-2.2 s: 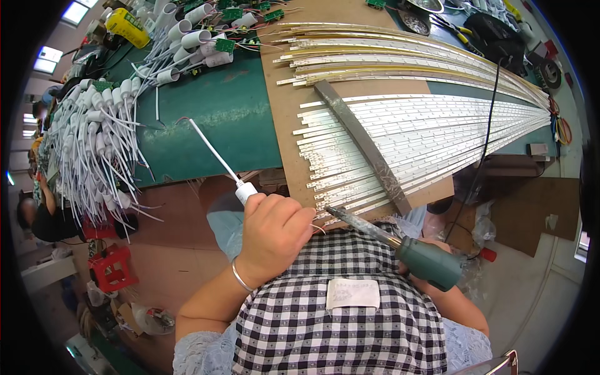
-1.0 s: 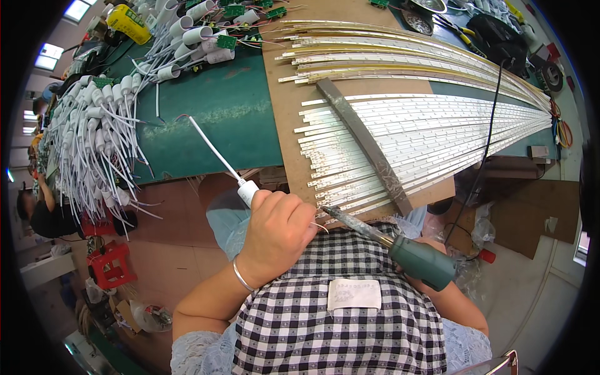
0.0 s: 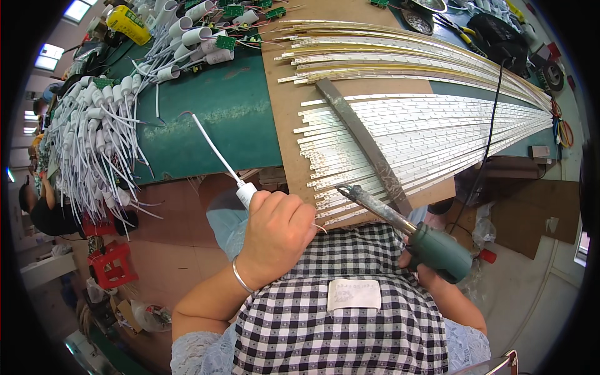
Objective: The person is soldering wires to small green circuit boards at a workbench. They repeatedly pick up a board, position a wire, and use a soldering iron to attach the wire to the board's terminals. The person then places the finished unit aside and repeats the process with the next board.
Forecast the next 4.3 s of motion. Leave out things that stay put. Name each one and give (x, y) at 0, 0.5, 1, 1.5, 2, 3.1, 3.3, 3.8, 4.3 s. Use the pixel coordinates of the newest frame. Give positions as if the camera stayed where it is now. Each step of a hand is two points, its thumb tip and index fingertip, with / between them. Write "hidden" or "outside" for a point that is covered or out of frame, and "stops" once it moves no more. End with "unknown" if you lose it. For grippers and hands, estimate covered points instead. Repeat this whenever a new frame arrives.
green soldering gun: (433, 248) (433, 248) (433, 247) (428, 252) (409, 185) (431, 258) (419, 259) (433, 255) (436, 247)
right hand: (410, 260)/(406, 245) (412, 259)/(408, 243) (411, 260)/(409, 244) (406, 266)/(402, 243) (391, 226)/(381, 167) (416, 250)/(403, 249) (405, 249)/(400, 257) (413, 263)/(403, 243) (412, 260)/(408, 244)

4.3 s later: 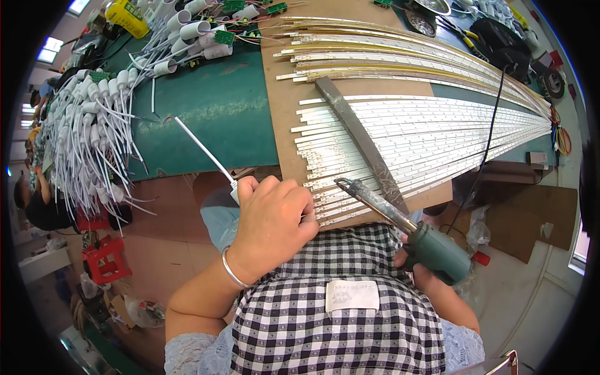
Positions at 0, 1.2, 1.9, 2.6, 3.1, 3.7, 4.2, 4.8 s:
green soldering gun: (431, 250) (447, 242) (447, 238) (434, 232) (423, 254) (415, 253) (418, 258) (412, 255)
white socket with cable and circuit board: (236, 191) (277, 207) (277, 207) hidden hidden hidden hidden hidden
white socket with cable and circuit board: (195, 30) (195, 30) (198, 45) (232, 181) stops
left hand: (303, 214)/(301, 215) (242, 187)/(237, 174) (246, 63)/(251, 56) (299, 211)/(298, 207) (303, 206)/(300, 203) stops
right hand: (407, 262)/(404, 246) (421, 266)/(419, 227) (420, 263)/(413, 225) (415, 257)/(408, 226) (402, 265)/(397, 253) (395, 264)/(395, 239) (406, 258)/(390, 240) (393, 269)/(395, 243)

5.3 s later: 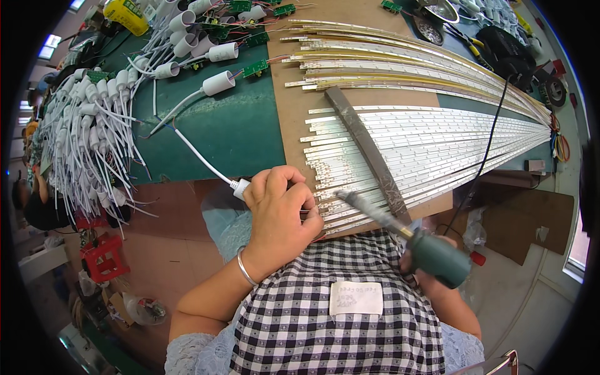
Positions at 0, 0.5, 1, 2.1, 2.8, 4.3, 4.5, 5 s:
green soldering gun: (432, 255) (402, 199) (397, 204) (398, 201) (429, 248) (434, 252) (436, 248) (445, 237)
left hand: (309, 211)/(306, 211) (309, 211)/(305, 209) (308, 212)/(305, 209) (307, 212)/(306, 208) (309, 206)/(306, 208) (310, 208)/(306, 207) (311, 206)/(308, 207) (285, 125)/(286, 112)
right hand: (407, 272)/(406, 242) (377, 234)/(392, 160) (368, 240)/(390, 161) (370, 240)/(385, 161) (398, 257)/(394, 227) (409, 264)/(403, 249) (412, 267)/(407, 235) (424, 257)/(415, 226)

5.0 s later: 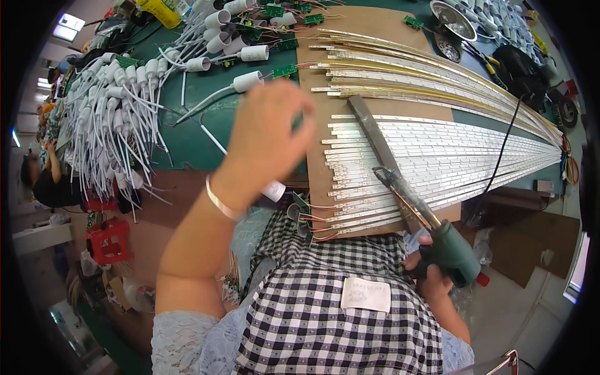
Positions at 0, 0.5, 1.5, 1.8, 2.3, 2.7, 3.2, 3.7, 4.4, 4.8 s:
green soldering gun: (451, 247) (447, 247) (423, 277) (417, 275) (414, 272) (415, 276) (412, 274) (429, 271) stops
white socket with cable and circuit board: (247, 82) (233, 91) (294, 194) (294, 194) (294, 192) (294, 193) hidden hidden hidden hidden
left hand: (308, 127)/(309, 115) (282, 75)/(283, 66) (317, 227)/(328, 218) (317, 224)/(328, 216) (317, 226)/(327, 215) (317, 226)/(327, 216) (316, 225)/(327, 216) (316, 227)/(326, 216) (319, 226)/(326, 216) (320, 221)/(321, 216)
right hand: (429, 265)/(423, 235) (425, 264)/(418, 234) (408, 281)/(400, 265) (405, 269)/(398, 272) (403, 274)/(395, 271) (403, 269)/(396, 273) (404, 277)/(396, 263) (408, 280)/(406, 260) stops

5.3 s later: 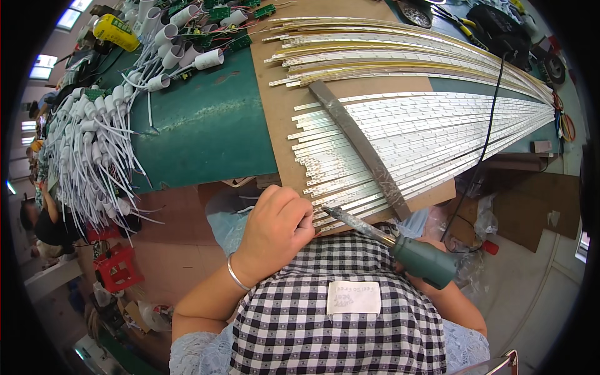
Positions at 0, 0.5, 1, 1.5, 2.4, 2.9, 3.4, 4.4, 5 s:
green soldering gun: (420, 258) (423, 257) (434, 245) (442, 235) (437, 243) (430, 250) (429, 256) (417, 195) (432, 256)
white socket with cable and circuit board: (208, 59) (208, 59) (208, 59) (208, 59) (232, 167) (237, 188) (242, 187) stops
left hand: (304, 217)/(306, 214) (305, 217)/(306, 213) (308, 217)/(309, 212) (254, 87)/(249, 80) (295, 192)/(299, 182) (302, 209)/(307, 206) (305, 217)/(307, 211) (308, 212)/(306, 208) (311, 213)/(308, 211)
right hand: (404, 264)/(399, 255) (406, 251)/(399, 251) (411, 254)/(406, 237) (422, 260)/(413, 225) (412, 257)/(405, 243) (408, 269)/(403, 239) (408, 269)/(405, 252) (400, 232)/(384, 186) (409, 267)/(403, 254)

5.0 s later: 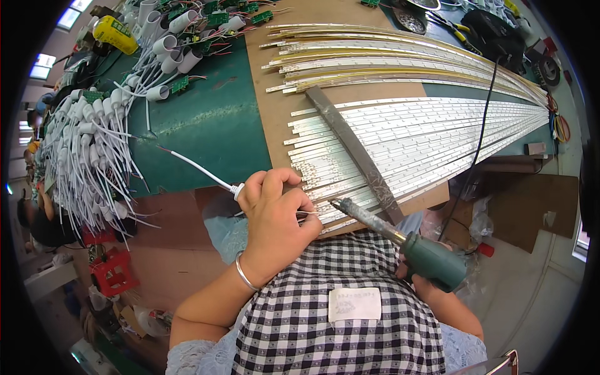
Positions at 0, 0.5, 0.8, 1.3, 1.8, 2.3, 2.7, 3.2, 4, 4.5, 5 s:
green soldering gun: (427, 259) (419, 255) (420, 256) (431, 252) (431, 252) (429, 253) (426, 253) (422, 257) (428, 256) (447, 236) (454, 231)
right hand: (404, 270)/(399, 257) (400, 271)/(396, 260) (401, 274)/(396, 262) (416, 275)/(402, 245) (417, 274)/(404, 244) (416, 274)/(402, 244) (407, 274)/(402, 252) (402, 269)/(397, 261) (410, 278)/(403, 246) (430, 258)/(417, 229) (436, 256)/(424, 221)

